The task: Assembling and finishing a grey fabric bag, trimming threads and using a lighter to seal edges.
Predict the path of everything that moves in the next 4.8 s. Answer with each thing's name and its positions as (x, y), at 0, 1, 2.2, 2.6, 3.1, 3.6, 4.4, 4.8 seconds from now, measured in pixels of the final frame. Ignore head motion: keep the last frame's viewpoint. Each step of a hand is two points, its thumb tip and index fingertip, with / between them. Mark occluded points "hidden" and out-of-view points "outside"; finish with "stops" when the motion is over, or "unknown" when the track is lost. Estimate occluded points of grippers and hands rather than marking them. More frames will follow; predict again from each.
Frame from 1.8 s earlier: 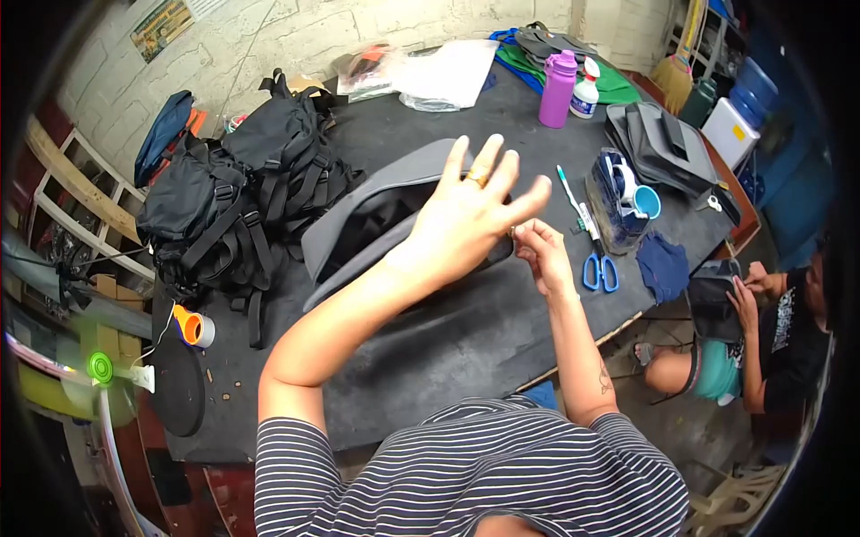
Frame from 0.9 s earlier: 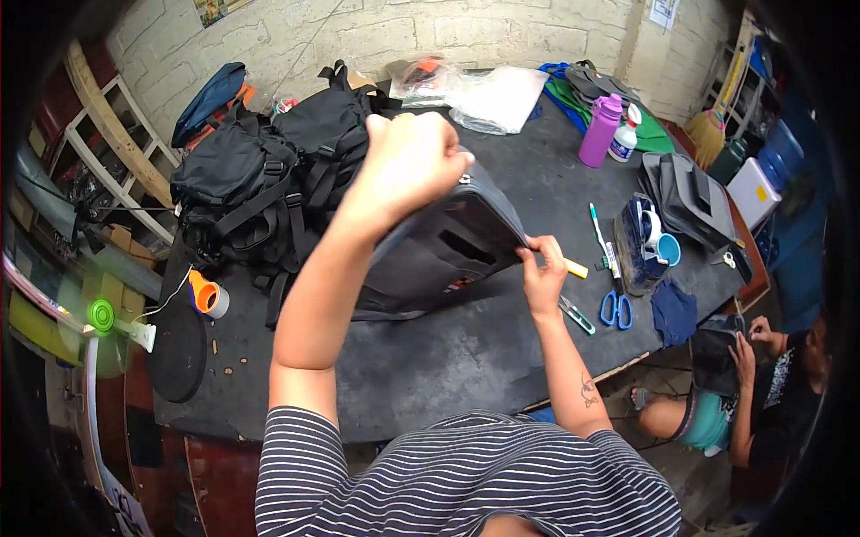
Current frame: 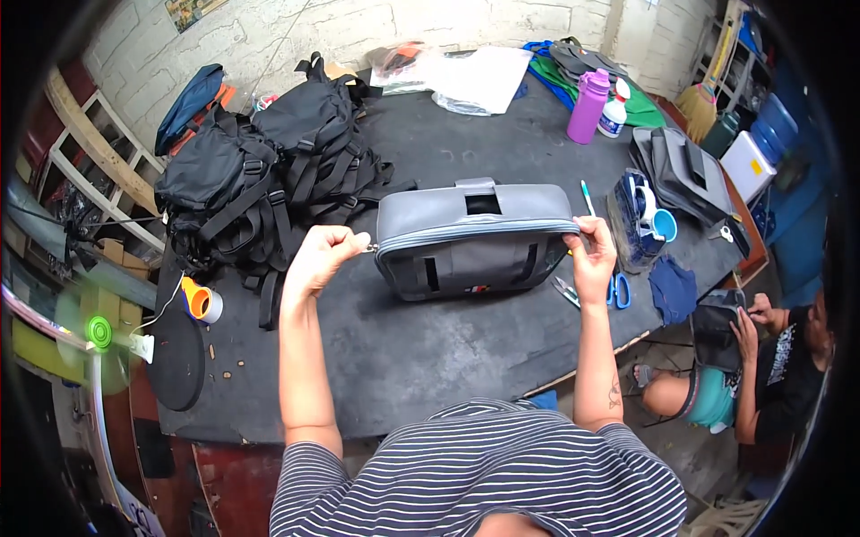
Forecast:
grey zippered fabric bag: (473, 242) (483, 251) (461, 206) (458, 219) stops
left hand: (370, 238)/(349, 260) (383, 255)/(381, 272) (400, 225)/(367, 176) (428, 222)/(420, 189) (434, 227)/(426, 208) (403, 219)/(407, 180) (394, 284)/(376, 266) (391, 279)/(377, 271)
right hand: (567, 233)/(574, 226) (437, 267)/(441, 247) (564, 182)/(546, 155) (482, 206)/(480, 179) (476, 211)/(486, 194) (529, 195)/(513, 165) (524, 256)/(533, 238) (519, 248)/(530, 233)

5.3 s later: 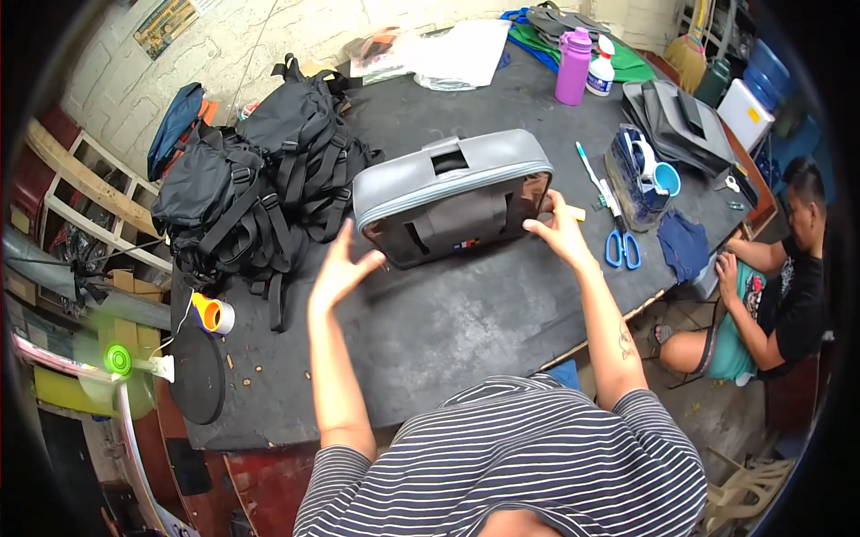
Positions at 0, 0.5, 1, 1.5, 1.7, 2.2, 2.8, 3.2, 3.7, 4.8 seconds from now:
grey zippered fabric bag: (453, 199) (456, 195) (460, 159) (467, 167) (469, 174) (463, 185) (477, 222) (478, 223) (475, 241) (477, 200)
left hand: (380, 257)/(352, 222) (443, 118)/(471, 111) (458, 115)/(435, 110) (440, 162)/(425, 154) (445, 183)/(452, 188) (461, 128)/(488, 133) (451, 196)/(484, 204) (456, 209)/(481, 202) (488, 283)/(459, 216) (490, 283)/(503, 272)
right hand: (525, 225)/(543, 192) (521, 299)/(523, 297) (538, 278)/(536, 276) (486, 227)/(487, 217) (487, 221)/(487, 221) (507, 209)/(489, 218) (499, 217)/(502, 194) (496, 256)/(492, 228) (499, 106)/(502, 110) (437, 43)/(438, 46)

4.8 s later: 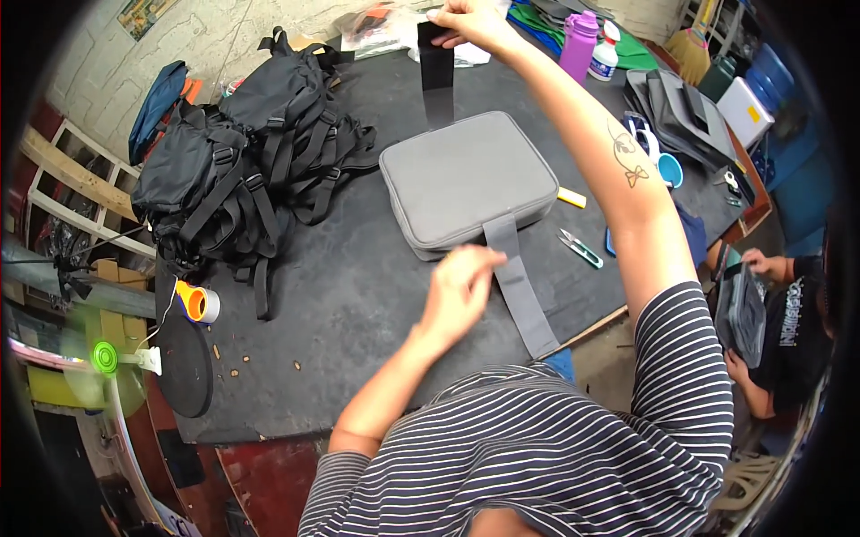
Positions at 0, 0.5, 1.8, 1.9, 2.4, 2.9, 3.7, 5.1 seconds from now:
yellow lighter: (570, 197) (570, 197) (564, 200) (556, 204) (515, 201) (513, 198) (505, 200) (493, 192)
left hand: (483, 272)/(497, 261) (498, 206)/(501, 202) (479, 150)/(513, 153) (474, 145)/(509, 149) (452, 137)/(500, 144) (447, 135)/(497, 142) (439, 138)/(499, 141) (433, 129)/(493, 131)
right hand: (428, 19)/(429, 22) (478, 66)/(478, 74) (563, 210)/(569, 193) (553, 213)/(556, 195) (500, 200)/(514, 191) (497, 196)/(514, 189) (489, 201)/(505, 191) (477, 195)/(495, 184)

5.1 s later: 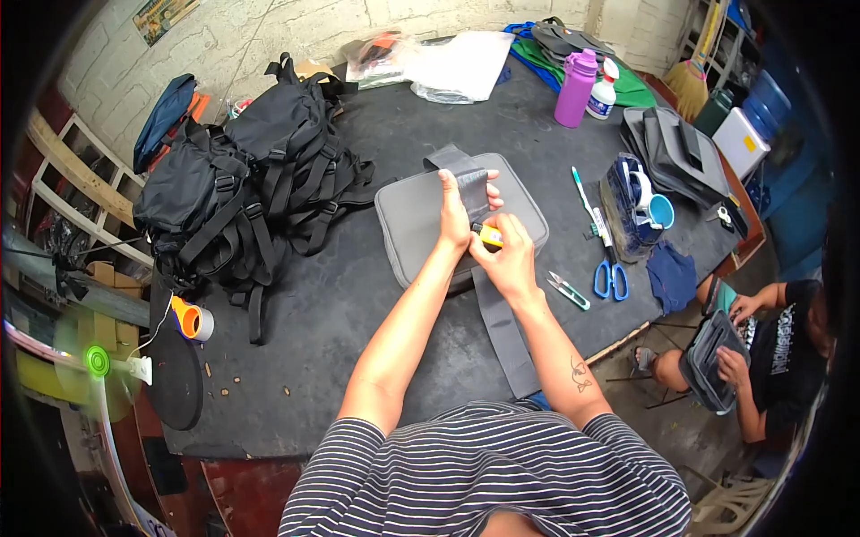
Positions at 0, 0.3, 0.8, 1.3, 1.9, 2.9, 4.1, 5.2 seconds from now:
yellow lighter: (489, 235) (490, 234) (506, 226) (534, 241) (560, 324) (518, 215) (502, 222) (501, 214)
left hand: (434, 170)/(493, 174) (434, 168)/(494, 172) (463, 167)/(484, 164) (431, 180)/(471, 184) (509, 388)/(548, 373) (486, 188)/(481, 196) (478, 194)/(472, 196) (471, 187)/(465, 189)
right hand: (473, 237)/(492, 227) (473, 236)/(492, 226) (486, 225)/(506, 222) (505, 243)/(526, 243) (535, 337)/(533, 329) (502, 212)/(501, 209) (488, 220)/(502, 207) (489, 239)/(490, 206)

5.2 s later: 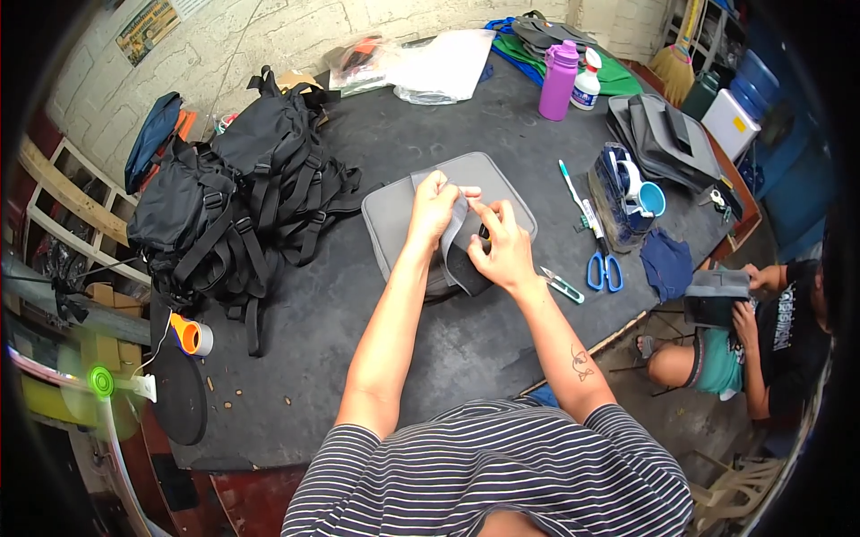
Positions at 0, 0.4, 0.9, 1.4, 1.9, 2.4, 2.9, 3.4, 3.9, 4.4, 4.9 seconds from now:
grey zippered fabric bag: (447, 223) (448, 224) (446, 231) (454, 254) (453, 258) (453, 256) (461, 256) (457, 258) (448, 259) (443, 239) (442, 247)
yellow lighter: (487, 213) (487, 210) (508, 249) (536, 309) (483, 210) (472, 147) (481, 109) (486, 159) (492, 210) (500, 236) (482, 195)
left hand: (455, 188)/(450, 190) (455, 188)/(451, 192) (488, 179)/(479, 166) (462, 244)/(428, 205) (453, 190)/(446, 172) (430, 236)/(405, 217) (482, 284)/(479, 257) (411, 150)/(466, 176) (453, 144)/(461, 156) (437, 148)/(447, 177) (464, 283)/(461, 248)
right hand: (476, 239)/(476, 206) (484, 219)/(485, 190) (541, 239)/(540, 229) (510, 317)/(517, 303) (469, 179)/(460, 187) (444, 162)/(445, 150) (453, 109)/(441, 98) (464, 175)/(471, 152) (464, 217)/(479, 238) (471, 240)/(490, 252) (457, 190)/(461, 185)

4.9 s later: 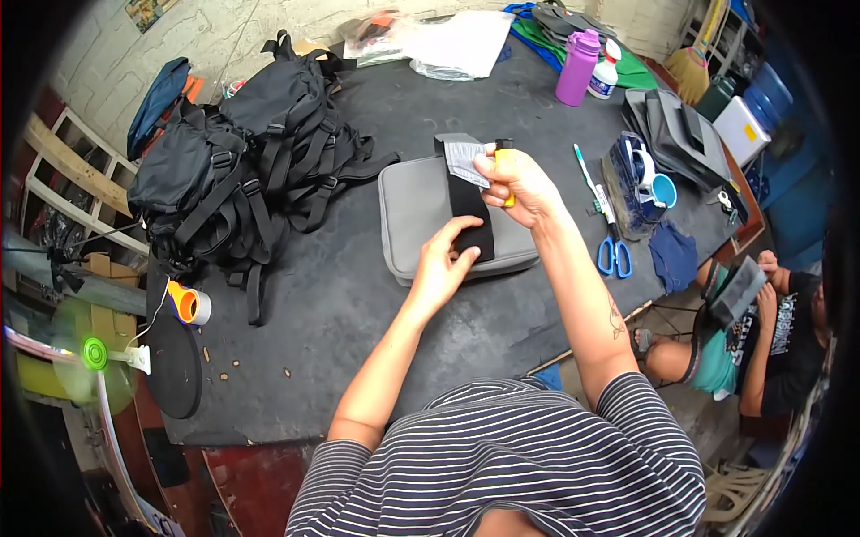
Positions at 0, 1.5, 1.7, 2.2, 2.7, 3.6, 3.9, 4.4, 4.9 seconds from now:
grey zippered fabric bag: (460, 217) (469, 214) (470, 212) (472, 209) (462, 209) (479, 285) (493, 293) (490, 272) (484, 249)
yellow lighter: (505, 168) (506, 224) (511, 226) (514, 224) (513, 222) (504, 202) (507, 212) (515, 200) (533, 251)
left hand: (479, 256)/(478, 221) (468, 230)/(476, 209) (472, 217)/(480, 201) (468, 188)/(470, 175) (445, 159)/(452, 156) (491, 237)/(496, 230) (490, 265)/(489, 251) (481, 218)/(502, 213) (464, 209)/(475, 188)
right hand: (480, 160)/(484, 156) (487, 237)/(501, 204) (489, 238)/(498, 201) (489, 240)/(494, 199) (492, 244)/(491, 201) (480, 213)/(501, 212) (486, 222)/(497, 228) (488, 209)/(504, 205) (505, 272)/(507, 256)

